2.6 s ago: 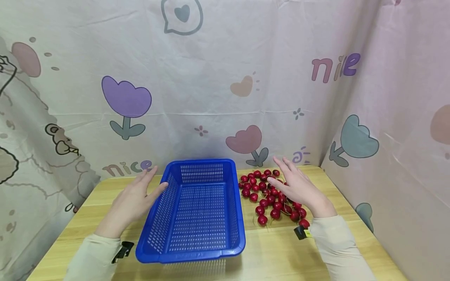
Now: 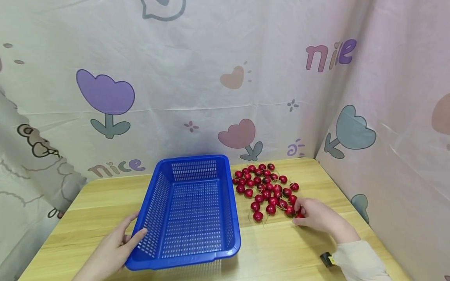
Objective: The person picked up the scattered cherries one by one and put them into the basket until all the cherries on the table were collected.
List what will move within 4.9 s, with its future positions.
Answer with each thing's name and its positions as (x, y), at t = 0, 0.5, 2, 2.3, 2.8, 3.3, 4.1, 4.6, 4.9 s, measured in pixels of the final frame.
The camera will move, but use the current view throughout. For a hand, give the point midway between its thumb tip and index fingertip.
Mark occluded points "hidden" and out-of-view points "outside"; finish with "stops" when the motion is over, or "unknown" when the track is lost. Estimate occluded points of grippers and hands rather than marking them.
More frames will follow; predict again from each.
red cherry: (300, 218) (299, 220) (297, 205) (288, 196) (257, 182) (224, 187) (200, 208) (203, 209) (206, 211)
right hand: (291, 220) (292, 226) (291, 209) (282, 200) (250, 187) (215, 193) (194, 216) (195, 213) (195, 205)

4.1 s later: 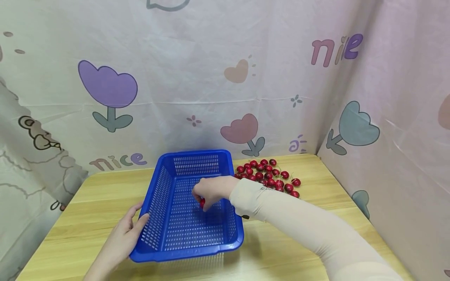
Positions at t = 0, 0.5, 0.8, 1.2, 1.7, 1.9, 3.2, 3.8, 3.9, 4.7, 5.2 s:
red cherry: (296, 183) (296, 183) (296, 183) (296, 183) (296, 183) (296, 183) (296, 183) (296, 181) (296, 181) (299, 176) (291, 167)
right hand: (197, 210) (197, 208) (197, 200) (213, 181) (237, 176) (244, 176) (292, 180) (291, 184) (291, 184) (294, 180) (285, 170)

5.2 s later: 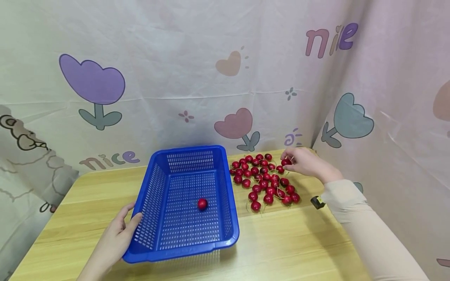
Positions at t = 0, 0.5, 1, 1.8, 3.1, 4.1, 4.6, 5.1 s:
red cherry: (286, 162) (258, 160) (226, 175) (207, 212) (217, 212) stops
right hand: (280, 166) (252, 163) (218, 180) (200, 221) (207, 206) (253, 183) (277, 184) (284, 190)

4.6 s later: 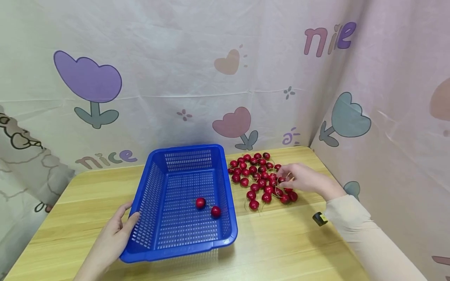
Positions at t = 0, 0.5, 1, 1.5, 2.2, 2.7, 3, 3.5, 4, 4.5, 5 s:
pair of red cherries with linked stems: (286, 195) (286, 195) (286, 193) (287, 190) (268, 174) (249, 168) (230, 171) (210, 196) (203, 219) (201, 224) (201, 224)
right hand: (276, 183) (282, 189) (283, 191) (283, 188) (266, 172) (246, 165) (226, 168) (205, 194) (195, 212) (200, 206) (225, 179)

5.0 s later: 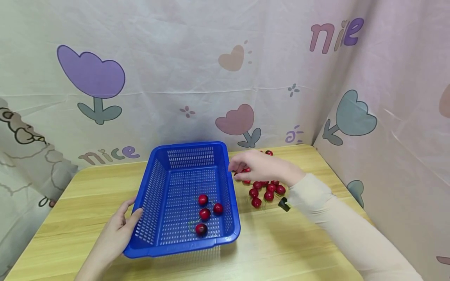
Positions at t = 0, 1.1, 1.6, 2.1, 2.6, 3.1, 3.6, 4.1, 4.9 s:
red cherry: (298, 196) (298, 196) (297, 195) (298, 194) (288, 181) (262, 169) (242, 166) (222, 173) (217, 188)
right hand: (228, 177) (286, 183) (290, 198) (292, 199) (281, 184) (256, 173) (234, 170) (214, 178) (206, 186)

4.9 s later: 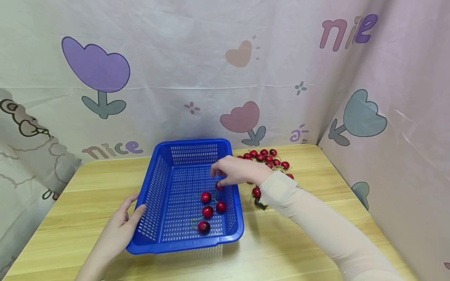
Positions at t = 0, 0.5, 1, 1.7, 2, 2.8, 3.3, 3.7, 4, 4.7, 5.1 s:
red cherry: (220, 186) (215, 165) stops
red cherry: (285, 189) (285, 189) (285, 189) (285, 189) (285, 189) (285, 189) (284, 189) (284, 190) (285, 190) (290, 181) (274, 169)
right hand: (210, 184) (213, 182) (221, 175) (247, 170) (257, 173) (279, 185) (280, 193) (281, 194) (281, 194) (285, 183) (269, 170)

